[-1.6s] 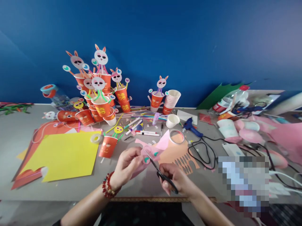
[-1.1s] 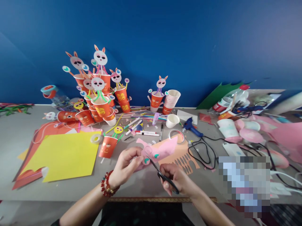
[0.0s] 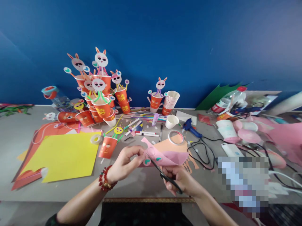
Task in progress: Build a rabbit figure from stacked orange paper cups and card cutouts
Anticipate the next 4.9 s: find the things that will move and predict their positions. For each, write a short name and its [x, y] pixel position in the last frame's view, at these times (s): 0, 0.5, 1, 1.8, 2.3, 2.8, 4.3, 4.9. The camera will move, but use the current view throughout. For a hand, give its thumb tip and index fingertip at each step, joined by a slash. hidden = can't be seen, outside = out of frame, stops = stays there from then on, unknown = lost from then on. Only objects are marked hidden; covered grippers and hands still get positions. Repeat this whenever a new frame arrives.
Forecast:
black-handled scissors: [162, 174] [162, 172] [159, 169] [158, 169] [159, 169] [159, 168] [161, 169] [161, 170]
pink card sheet: [167, 156] [164, 151] [161, 154] [168, 158] [168, 161] [169, 163] [170, 158] [170, 162]
left hand: [145, 155]/[144, 164] [143, 152]/[145, 155] [140, 157]/[143, 152] [144, 153]/[148, 159] [146, 156]/[149, 162] [146, 155]/[147, 163] stops
right hand: [161, 186]/[172, 180] [163, 183]/[168, 179] [162, 180]/[162, 176] [162, 180]/[159, 177] [162, 179]/[158, 178] [162, 179]/[160, 180] [161, 180]/[161, 176] [165, 181]/[161, 183]

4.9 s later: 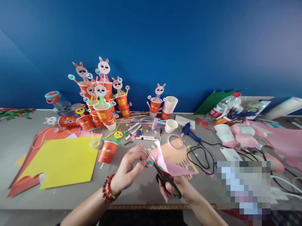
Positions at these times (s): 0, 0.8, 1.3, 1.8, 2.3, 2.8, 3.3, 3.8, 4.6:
black-handled scissors: [160, 175] [160, 175] [159, 173] [156, 174] [167, 166] [179, 159] [157, 154] [155, 157] [151, 161]
pink card sheet: [170, 166] [170, 167] [168, 165] [167, 166] [168, 160] [170, 154] [150, 176] stops
small pink circle cutout with teal heart: hidden hidden [150, 158] [147, 160] [144, 161] [133, 159] [130, 151] [143, 148] [142, 151]
left hand: [148, 159]/[146, 169] [148, 159]/[147, 169] [145, 162]/[147, 162] [145, 160]/[147, 167] [140, 161]/[142, 164] [134, 158]/[131, 165] [130, 152]/[129, 156] [143, 147]/[141, 153] [141, 150]/[140, 155]
right hand: [165, 185]/[161, 188] [164, 185]/[164, 189] [160, 181]/[157, 178] [156, 181]/[153, 180] unknown

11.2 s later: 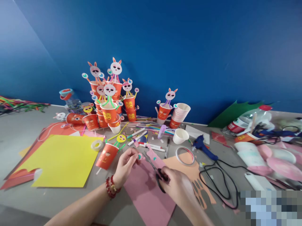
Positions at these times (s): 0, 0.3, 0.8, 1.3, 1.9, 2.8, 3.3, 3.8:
black-handled scissors: [157, 171] [155, 175] [169, 163] [174, 161] [174, 160] [240, 191] hidden hidden
pink card sheet: [150, 191] [150, 191] [150, 191] [150, 191] [150, 191] [175, 192] [177, 172] [166, 177]
left hand: [138, 153]/[138, 159] [137, 151]/[137, 156] [138, 154]/[141, 154] [151, 155]/[154, 154] [154, 155]/[157, 155] [158, 161]/[151, 159] [156, 171]/[148, 172] [154, 179]/[148, 178]
right hand: [156, 176]/[163, 179] [160, 179]/[163, 179] [164, 163]/[172, 169] [168, 162]/[177, 167] [170, 161]/[177, 166] [226, 196]/[224, 185] unknown

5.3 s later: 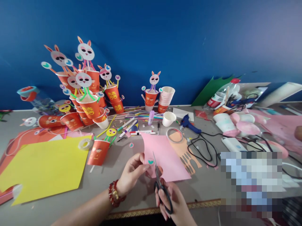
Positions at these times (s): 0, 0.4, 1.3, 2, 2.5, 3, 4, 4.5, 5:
black-handled scissors: [158, 181] [158, 180] [158, 180] [167, 191] [180, 190] [168, 181] [162, 178] [160, 174] [161, 173]
pink card sheet: [164, 158] [164, 158] [163, 158] [160, 157] [159, 158] [159, 158] [157, 157] [156, 153] [156, 151]
left hand: [149, 164]/[143, 166] [149, 164]/[143, 167] [148, 164]/[142, 166] [146, 163]/[141, 166] [146, 162]/[140, 164] [145, 164]/[141, 166] [142, 156]/[142, 162] [145, 157]/[145, 161] [145, 156]/[144, 159]
right hand: [158, 188]/[158, 193] [158, 188]/[158, 194] [159, 188]/[161, 192] [172, 198]/[168, 208] [185, 203]/[188, 205] [172, 186]/[172, 193] [161, 184]/[166, 186] [161, 177]/[163, 185] [161, 176]/[163, 182]

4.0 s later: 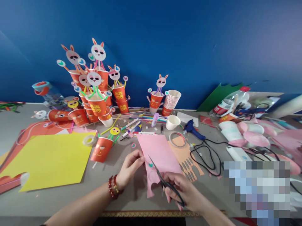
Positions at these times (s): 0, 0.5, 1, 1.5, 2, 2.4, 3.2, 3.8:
black-handled scissors: [163, 181] [161, 177] [162, 176] [162, 176] [163, 176] [165, 179] [165, 176] [171, 172]
pink card sheet: [159, 160] [158, 156] [159, 154] [159, 154] [159, 155] [159, 153] [152, 150] [152, 145]
left hand: [144, 157]/[143, 163] [147, 159]/[147, 162] [147, 158]/[146, 160] [147, 158]/[147, 160] [148, 159]/[146, 161] [148, 159]/[144, 162] [146, 149]/[142, 152] [150, 141]/[145, 145]
right hand: [162, 187]/[166, 190] [162, 181]/[163, 188] [162, 179]/[163, 186] [163, 179]/[164, 186] [163, 181]/[164, 185] [164, 184]/[172, 185] [166, 189]/[169, 183] [172, 182]/[176, 180]

